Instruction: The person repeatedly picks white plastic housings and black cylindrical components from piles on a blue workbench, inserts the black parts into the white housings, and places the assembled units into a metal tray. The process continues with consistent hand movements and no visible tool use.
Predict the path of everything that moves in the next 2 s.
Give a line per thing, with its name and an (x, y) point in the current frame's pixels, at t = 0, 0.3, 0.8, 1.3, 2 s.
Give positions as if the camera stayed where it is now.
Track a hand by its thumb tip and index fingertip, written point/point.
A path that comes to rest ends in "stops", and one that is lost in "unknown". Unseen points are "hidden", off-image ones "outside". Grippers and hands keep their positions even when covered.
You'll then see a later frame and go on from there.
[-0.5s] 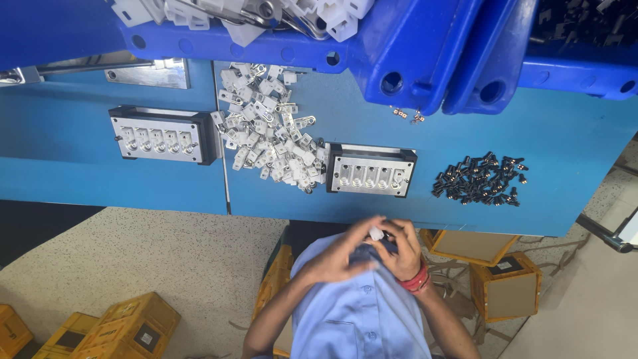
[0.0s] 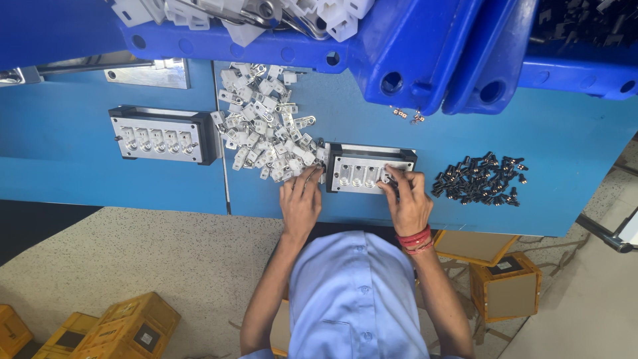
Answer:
white plastic housing: hidden (318, 192) (360, 226) (368, 229) (352, 226)
black cylindrical component: hidden hidden (443, 204) (415, 220) (368, 247)
left hand: (314, 186)/(319, 170) (318, 196)/(314, 188) (367, 236)/(368, 219) (372, 234)/(375, 218) (355, 231)/(361, 214)
right hand: (380, 185)/(390, 167) (404, 203)/(414, 194) (431, 199)/(443, 193) (390, 243)/(392, 234) (377, 272)/(375, 264)

